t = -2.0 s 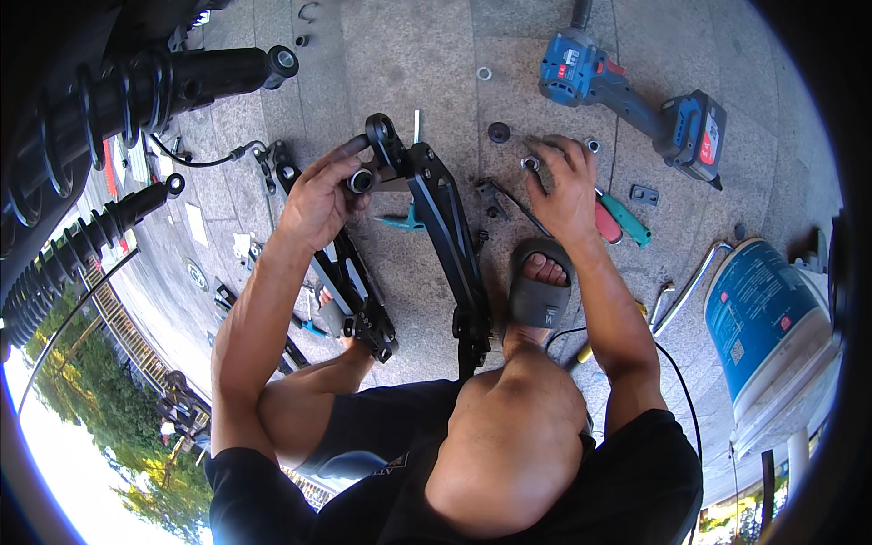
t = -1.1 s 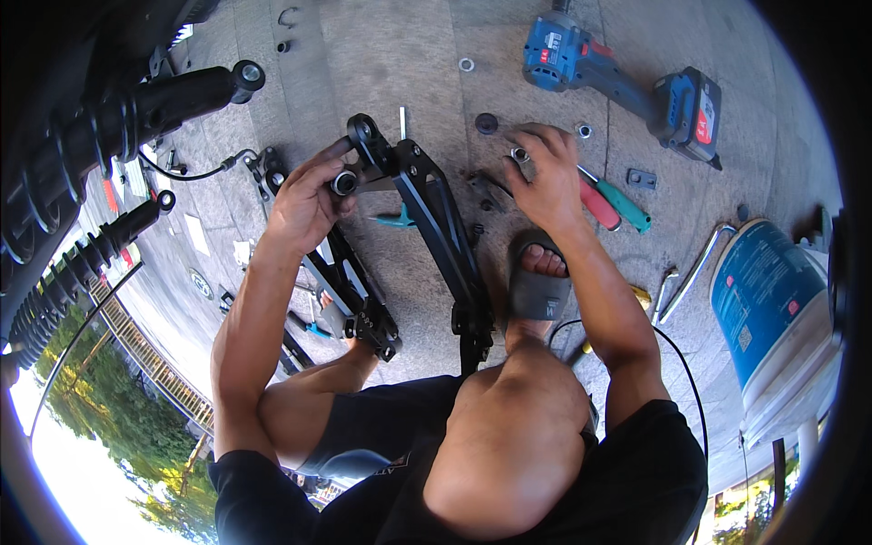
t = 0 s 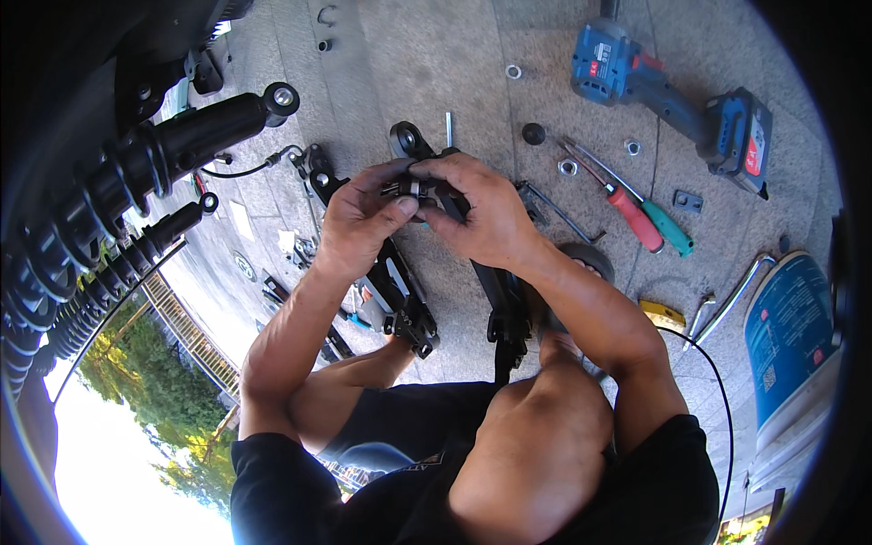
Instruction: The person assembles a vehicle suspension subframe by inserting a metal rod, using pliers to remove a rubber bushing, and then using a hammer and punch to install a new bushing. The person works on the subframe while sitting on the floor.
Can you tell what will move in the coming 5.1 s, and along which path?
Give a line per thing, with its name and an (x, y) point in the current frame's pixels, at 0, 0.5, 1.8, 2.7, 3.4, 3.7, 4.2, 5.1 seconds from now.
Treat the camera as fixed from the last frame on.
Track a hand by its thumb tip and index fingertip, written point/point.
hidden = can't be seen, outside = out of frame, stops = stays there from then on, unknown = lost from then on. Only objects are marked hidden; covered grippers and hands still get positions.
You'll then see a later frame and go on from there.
black and silver cylindrical bushing: (413, 189) (428, 193) (387, 239) (326, 320) (344, 319) (384, 321) (453, 312) (469, 316)
left hand: (407, 202)/(410, 163) (418, 215)/(415, 166) (387, 265)/(371, 223) (318, 328)/(328, 294) (355, 338)/(352, 318) (399, 336)/(394, 316) (468, 318)/(464, 298) (494, 326)/(486, 310)
right hand: (429, 216)/(421, 170) (442, 213)/(432, 172) (404, 256)/(381, 222) (339, 331)/(306, 314) (325, 334)/(296, 305) (629, 222)/(649, 195) (639, 224)/(660, 206) (630, 239)/(653, 222)

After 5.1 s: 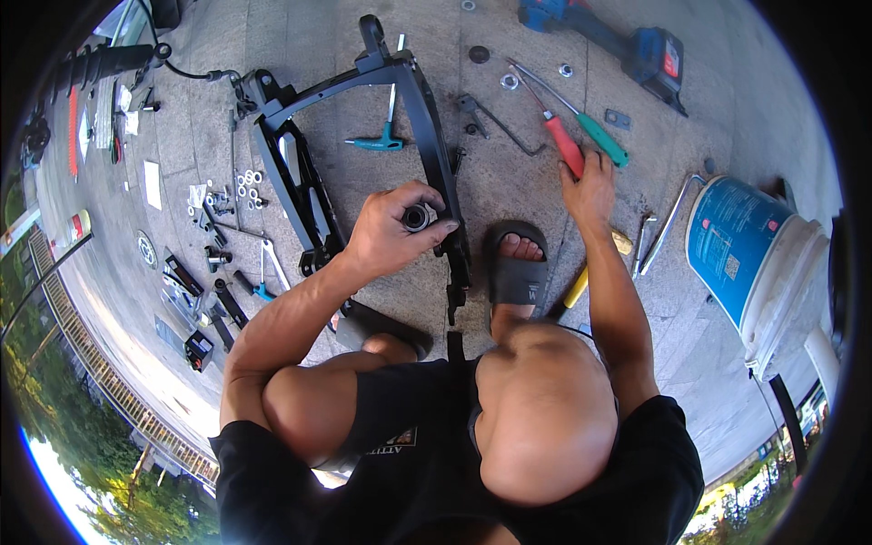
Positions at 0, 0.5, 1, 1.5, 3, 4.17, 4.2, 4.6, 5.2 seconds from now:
black and silver cylindrical bushing: (416, 217) (383, 203) (380, 207) (366, 229) (395, 216) hidden hidden hidden (119, 263)
red-handled screwdriver: (556, 129) (497, 238) (470, 242) (479, 251) (574, 158) stops
left hand: (446, 227)/(435, 207) (402, 205)/(399, 179) (403, 204)/(396, 184) (403, 238)/(401, 208) (409, 215)/(421, 198) (468, 317)/(466, 288) (468, 320)/(466, 294) (285, 247)/(283, 239) (131, 256)/(97, 231)
right hand: (566, 163)/(587, 146) (560, 274)/(570, 220) (522, 282)/(527, 223) (514, 297)/(531, 236) (617, 200)/(631, 184) (524, 104)/(526, 90) (520, 104)/(521, 89) (387, 182)/(363, 175) (352, 213)/(337, 202)

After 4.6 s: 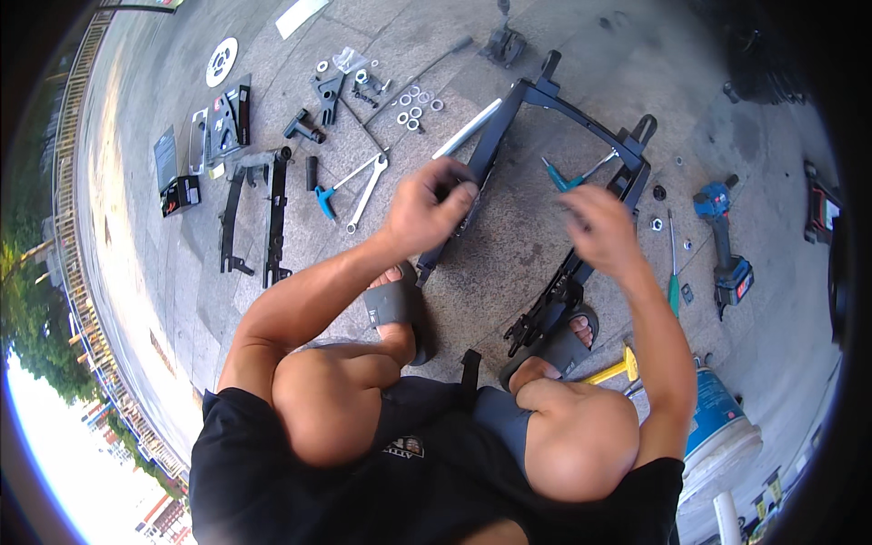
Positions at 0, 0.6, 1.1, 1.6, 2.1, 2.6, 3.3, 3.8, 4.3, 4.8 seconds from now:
black and silver cylindrical bushing: hidden (410, 20) (587, 76) (586, 120) (623, 186) hidden hidden hidden hidden hidden
clear-handled screwdriver: hidden (508, 211) (785, 451) (733, 445) (783, 399) (674, 170) (701, 245) (706, 231) (695, 222) (693, 225)
yellow hammer: (609, 372) (609, 372) (609, 372) (609, 372) (609, 372) (609, 372) (704, 394) hidden hidden hidden
left hand: (474, 194)/(473, 184) (472, 45)/outside unknown
right hand: (570, 221)/(562, 201) (523, 215)/(521, 198) unknown

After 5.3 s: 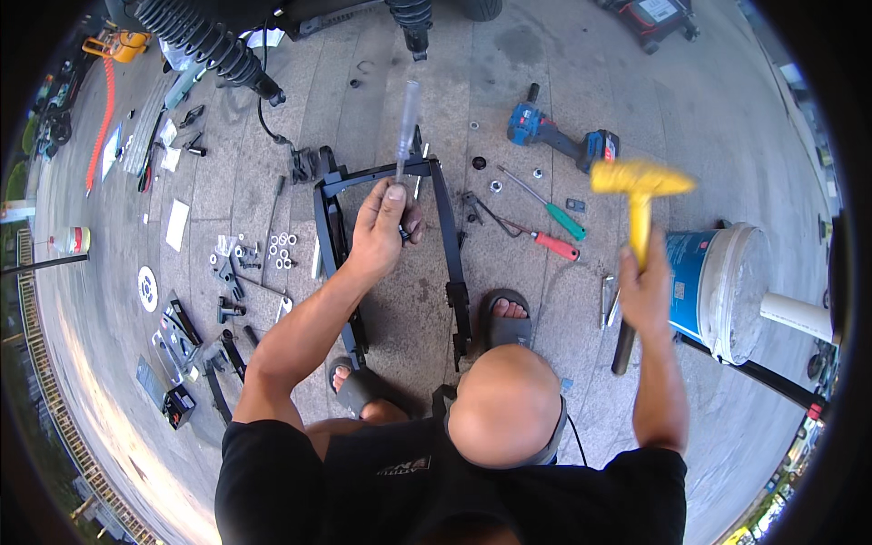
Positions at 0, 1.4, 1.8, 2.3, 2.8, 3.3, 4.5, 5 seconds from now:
black and silver cylindrical bushing: (402, 232) (435, 258) (444, 254) (436, 264) (427, 263) (422, 248) (462, 287) (413, 230)
green-handled screwdriver: (553, 210) (553, 210) hidden hidden hidden hidden (555, 210) (579, 222)
clear-handled screwdriver: (406, 134) (490, 172) (458, 200) (470, 203) (478, 202) (495, 199) (505, 280) (505, 280)
yellow hammer: (639, 229) (562, 324) stops
left hand: (400, 187)/(407, 205) (449, 267)/(454, 223) (471, 271)/(451, 220) (458, 281)/(449, 243) (462, 282)/(449, 247) (450, 245)/(448, 245) (478, 296)/(474, 275) (444, 239)/(433, 215)
right hand: (622, 255)/(634, 227) (551, 134)/(533, 119) (537, 177)/(520, 153) (539, 175)/(519, 155) (534, 163)/(518, 158) (557, 175)/(548, 165) (565, 232)/(575, 216) (613, 248)/(622, 221)

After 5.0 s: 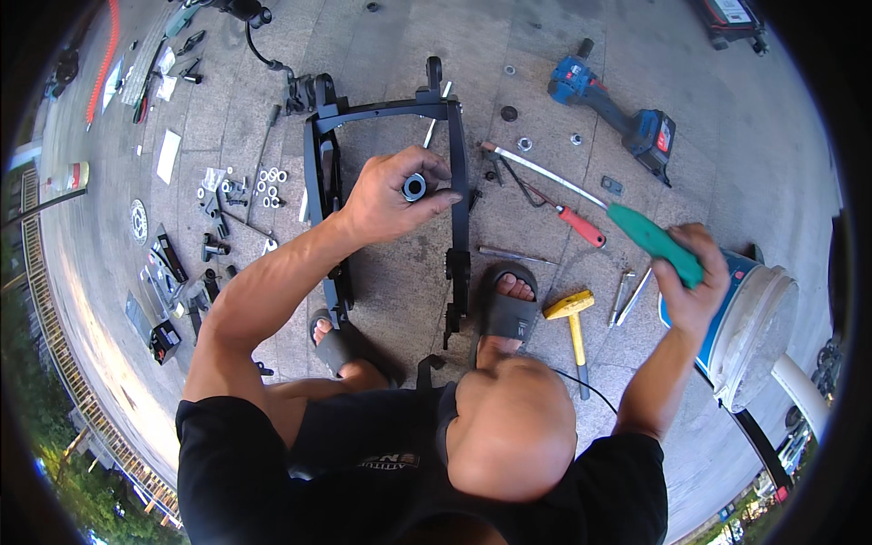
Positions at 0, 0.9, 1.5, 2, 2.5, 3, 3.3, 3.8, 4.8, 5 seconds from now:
black and silver cylindrical bushing: (414, 187) (416, 237) (417, 244) hidden hidden hidden hidden hidden (457, 188) (472, 202)
green-handled screwdriver: (620, 215) (614, 254) (628, 228) (548, 130) (547, 126) (562, 137) (550, 130) (556, 184) (491, 31) (523, 48)
yellow hammer: (575, 331) (575, 331) (575, 331) (575, 331) (632, 299) hidden (822, 219) (788, 180) (576, 328) (579, 337)
left hand: (452, 203)/(441, 172) (451, 248)/(456, 226) (466, 261)/(451, 235) (462, 209)/(441, 219) (460, 198)/(441, 207) (471, 210)/(453, 215) (468, 209)/(452, 222) (467, 227)/(452, 234) (462, 122)/(472, 169) (485, 139)/(488, 187)
right hand: (653, 261)/(673, 233) (665, 330)/(694, 251) (683, 287)/(700, 204) (599, 293)/(618, 283) (620, 317)/(626, 307) (750, 244)/(775, 207) (734, 238)/(764, 187) (754, 205)/(774, 149) (576, 342)/(588, 332) (601, 263)/(611, 250)

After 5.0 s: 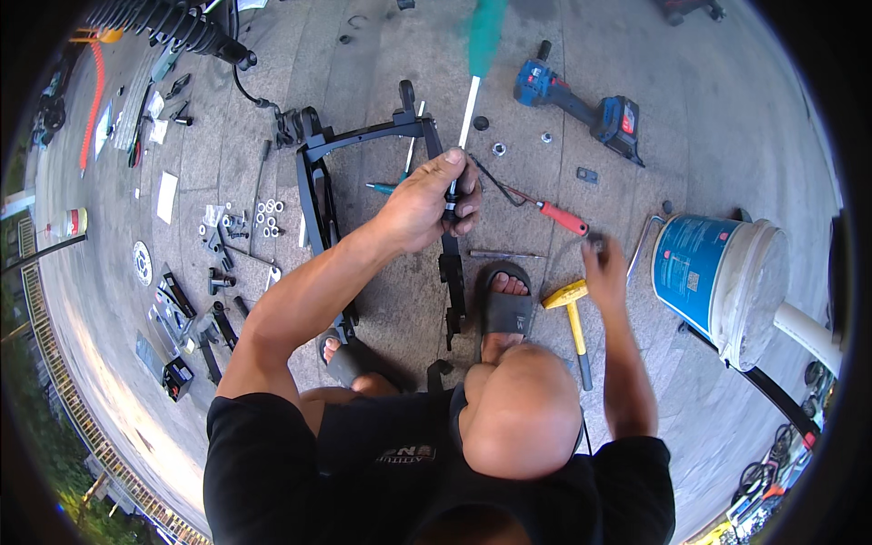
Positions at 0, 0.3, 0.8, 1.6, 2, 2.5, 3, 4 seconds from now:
black and silver cylindrical bushing: (451, 204) (452, 216) (443, 219) hidden hidden hidden hidden (460, 225)
green-handled screwdriver: (478, 61) (542, 118) (628, 226) (581, 255) (555, 176) (529, 157) (512, 165) (504, 97)
yellow hammer: (574, 320) (574, 320) (574, 320) (574, 320) (575, 305) (787, 285) (805, 303) (576, 326)
left hand: (455, 147)/(463, 189) (485, 218)/(472, 213) (483, 235)/(467, 194) (456, 233)/(452, 216) (452, 196)/(445, 190) (429, 189)/(419, 182) (420, 192)/(414, 184) (482, 176)/(486, 205)
right hand: (585, 248)/(593, 235) (568, 84)/(551, 61) (662, 268)/(670, 185) (586, 292)/(600, 277) (579, 330)/(584, 326) (759, 313)/(740, 286) (774, 327)/(768, 291) (580, 292)/(591, 279)

